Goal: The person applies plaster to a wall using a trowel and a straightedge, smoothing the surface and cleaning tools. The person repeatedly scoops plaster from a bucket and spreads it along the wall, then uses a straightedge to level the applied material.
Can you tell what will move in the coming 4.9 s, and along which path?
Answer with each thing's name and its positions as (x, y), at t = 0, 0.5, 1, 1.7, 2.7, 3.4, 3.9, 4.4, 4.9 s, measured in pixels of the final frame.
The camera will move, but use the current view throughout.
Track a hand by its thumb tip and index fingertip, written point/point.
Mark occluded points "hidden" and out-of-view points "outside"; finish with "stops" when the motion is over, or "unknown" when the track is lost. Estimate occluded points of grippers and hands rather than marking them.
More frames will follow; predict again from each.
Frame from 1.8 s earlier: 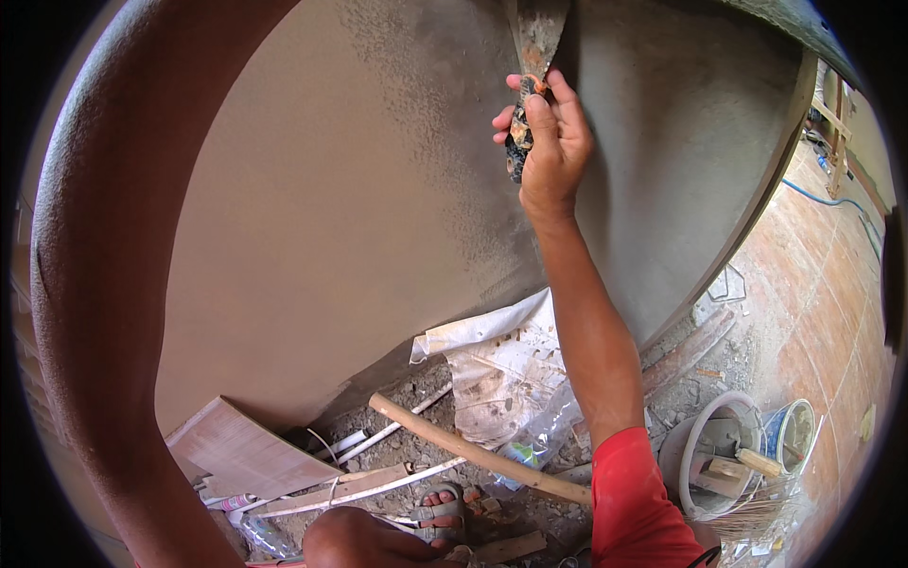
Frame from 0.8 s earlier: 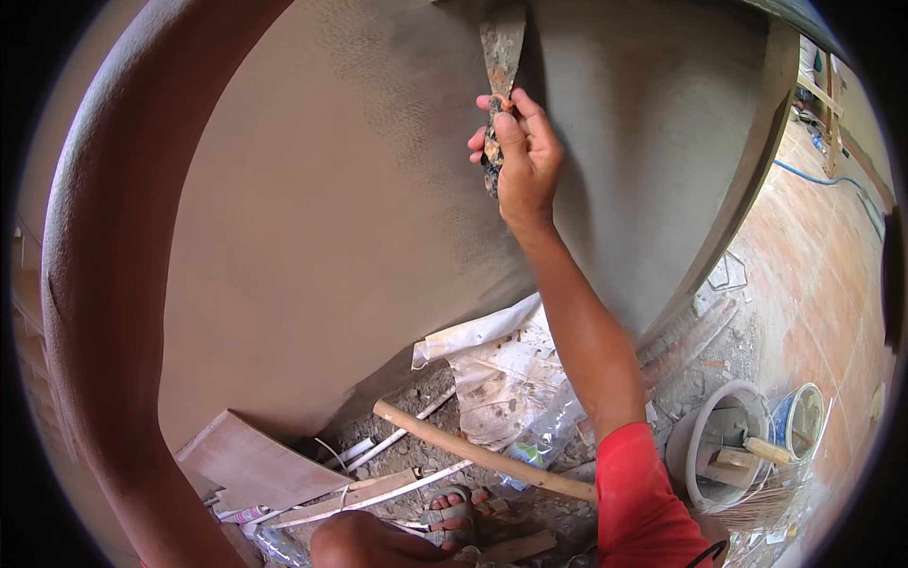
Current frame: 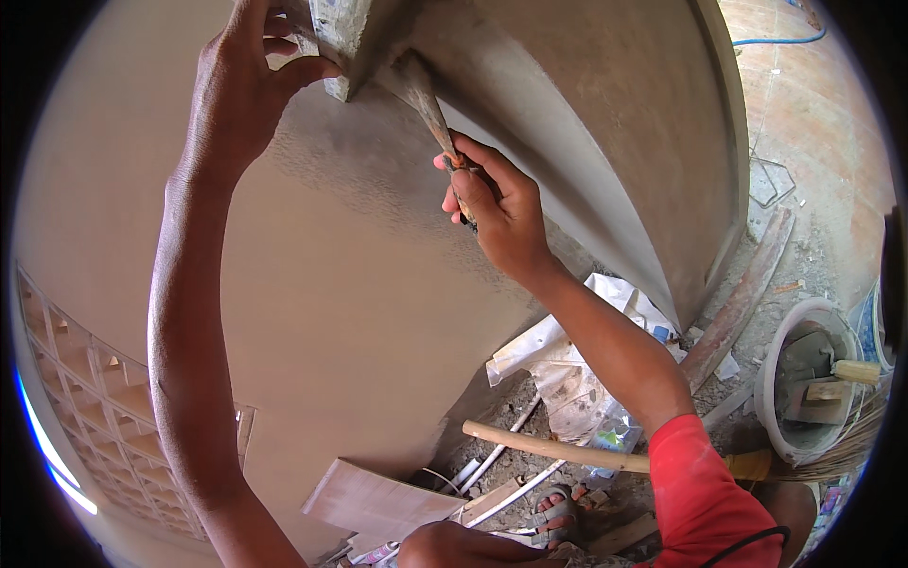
putty knife with black handle: (448, 149) (436, 142) (438, 145) (451, 237) (313, 195) (297, 292) (304, 173) (322, 248) (313, 171)
hollow metal straightedge: (340, 26) (349, 33) (347, 31) (299, 12) (310, 22) (290, 18) (288, 11) (276, 13) (266, 8)
left hand: (326, 61)/(296, 4) (343, 55)/outside (338, 56)/outside (327, 73)/(290, 19) (320, 78)/(294, 17) stops
right hand: (459, 174)/(445, 143) (443, 165)/(431, 134) (452, 168)/(437, 141) (471, 283)/(456, 213) (273, 252)/(354, 120) (270, 346)/(323, 207) (254, 250)/(353, 94) (288, 308)/(350, 181) (275, 226)/(349, 111)

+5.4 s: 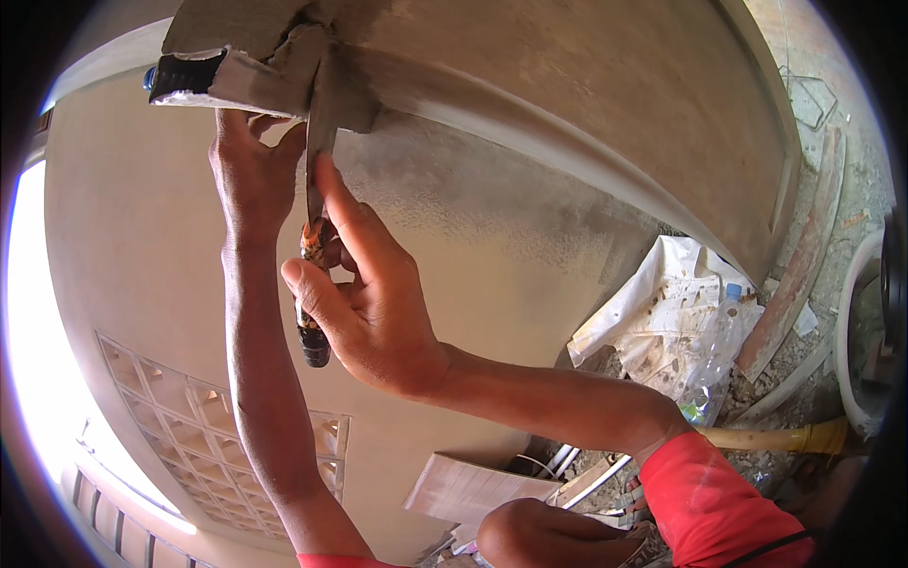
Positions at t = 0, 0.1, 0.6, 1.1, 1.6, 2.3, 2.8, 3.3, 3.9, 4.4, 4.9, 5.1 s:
putty knife with black handle: (312, 224) (310, 246) (428, 217) (393, 186) (381, 216) (366, 323) (520, 337) (528, 326) (576, 336) (481, 254) (419, 186) (404, 180)
hollow metal straightedge: (234, 88) (234, 88) (227, 97) (235, 125) (246, 136) (256, 140) (268, 133) (294, 118) (333, 67) (320, 84) (251, 83) (240, 80)
left hand: (305, 124)/(271, 89) (305, 122)/(272, 85) (317, 124)/(271, 87) (318, 126)/(296, 102) (315, 132)/(289, 105) (299, 133)/(282, 113) (324, 128)/(295, 95) (323, 132)/(289, 98) (334, 113)/(265, 100) (335, 115)/(277, 115) (330, 118)/(267, 102) (327, 120)/(267, 109)
right hand: (299, 267)/(332, 156) (299, 294)/(324, 182) (425, 229)/(407, 196) (388, 172)/(379, 185) (373, 215)/(333, 193) (366, 400)/(334, 238) (523, 378)/(483, 280) (536, 358)/(498, 266) (582, 368)/(555, 279) (476, 268)/(456, 217) (409, 173)/(398, 184) (394, 161)/(390, 178)

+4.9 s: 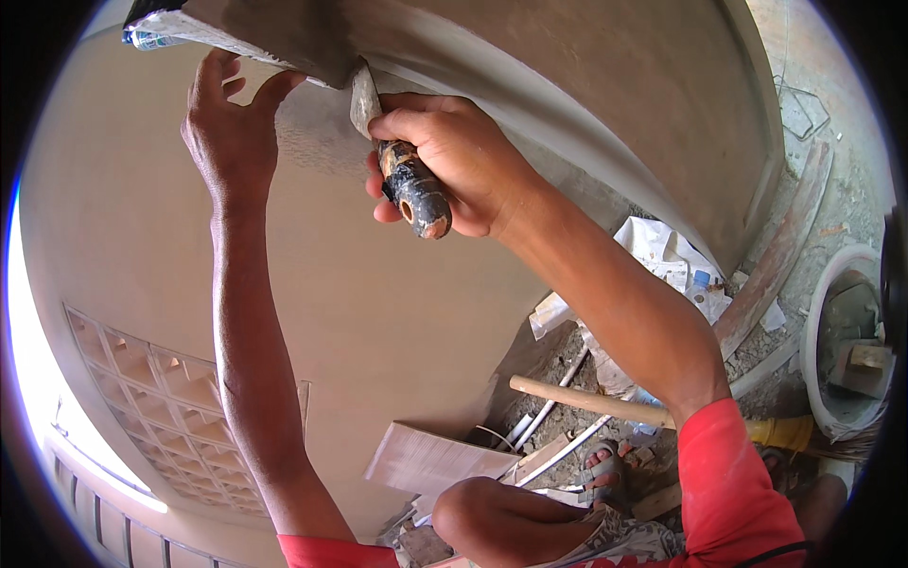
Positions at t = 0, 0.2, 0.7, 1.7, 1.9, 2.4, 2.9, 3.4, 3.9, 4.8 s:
putty knife with black handle: (387, 142) (373, 134) (325, 130) (306, 131) (261, 159) (238, 260) (470, 268) (479, 253) (483, 235) (642, 313)
hollow metal straightedge: (227, 34) (217, 31) (208, 51) (209, 71) (202, 86) (226, 84) (236, 76) (227, 48) (208, 31) outside
left hand: (304, 71)/(242, 54) (300, 73)/(240, 61) (289, 75)/(248, 61) (285, 82)/(249, 67) (275, 92)/(240, 76) (290, 87)/(257, 70) (297, 80)/(256, 64) (296, 76)/(249, 62) (296, 70)/(245, 65) (325, 66)/(287, 59)
right hand: (379, 128)/(366, 140) (364, 115)/(359, 132) (310, 105)/(310, 122) (285, 141)/(267, 189) (250, 170)/(235, 228) (196, 355)/(231, 181) (480, 298)/(447, 217) (486, 262)/(460, 220) (488, 239)/(464, 203) (620, 360)/(603, 303)

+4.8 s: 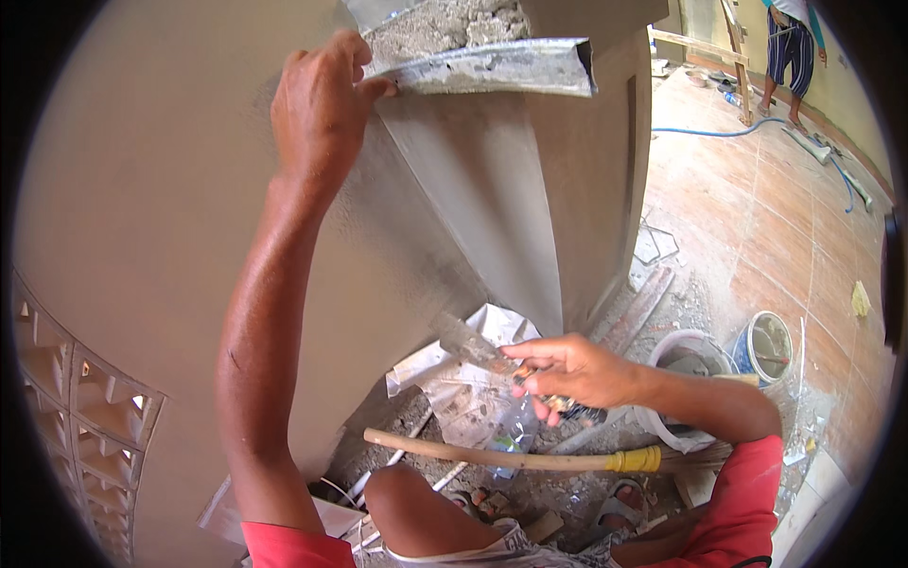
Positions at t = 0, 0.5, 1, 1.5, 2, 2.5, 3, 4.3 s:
putty knife with black handle: (514, 371) (715, 394) (684, 409) (696, 366) (702, 385) stops
hollow metal straightedge: (480, 70) (404, 48) (337, 38) (476, 83) (432, 76) (389, 85) (413, 69) (419, 60)
right hand: (530, 385)/(505, 351) (730, 408)/(711, 383) (700, 410)/(688, 397) (703, 367)/(698, 338) (527, 145)/(469, 102) (494, 87)/(435, 74) (580, 70)/(499, 48) (625, 79)/(552, 51)

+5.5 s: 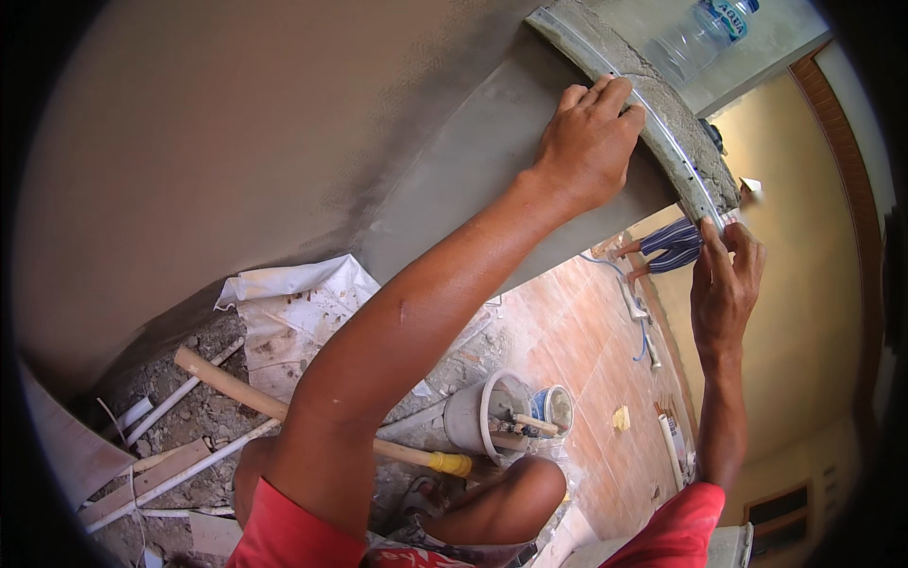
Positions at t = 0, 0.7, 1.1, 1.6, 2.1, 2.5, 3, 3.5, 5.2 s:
left hand: (619, 138)/(638, 112) (617, 122)/(629, 116) (610, 119)/(623, 112) (612, 113)/(624, 99) (613, 113)/(628, 96) (604, 112)/(629, 95) (602, 110)/(622, 95) stops

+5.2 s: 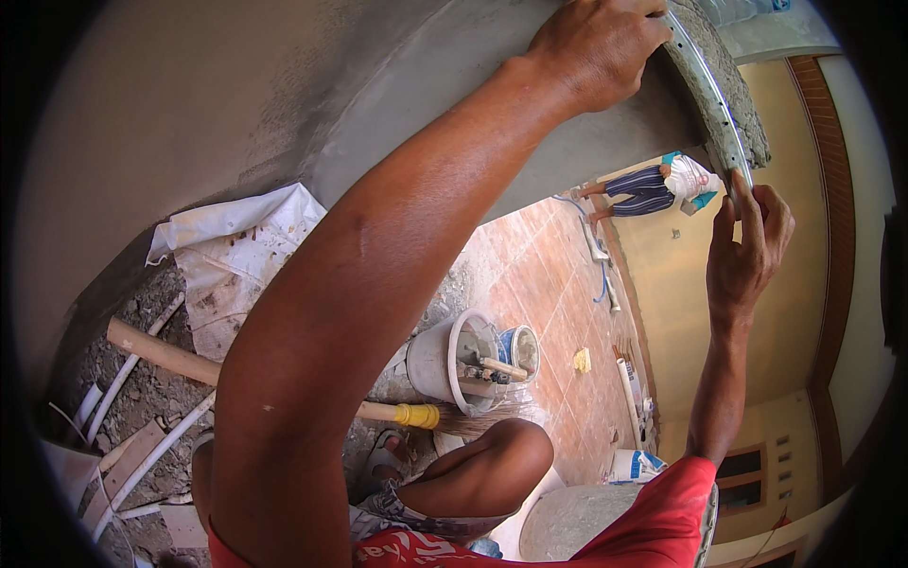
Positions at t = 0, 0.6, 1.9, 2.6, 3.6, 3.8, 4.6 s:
hollow metal straightedge: (687, 54) (687, 55) (713, 104) (717, 110) (710, 108) (719, 115) (721, 120)
left hand: (639, 26)/(656, 22) (635, 25)/(653, 25) (642, 1)/(633, 10) outside outside outside outside
right hand: (732, 201)/(734, 172) (732, 202)/(737, 170) (731, 200)/(734, 172) (731, 198)/(734, 173) (724, 197)/(730, 172) (727, 200)/(732, 174) (727, 201)/(738, 196)

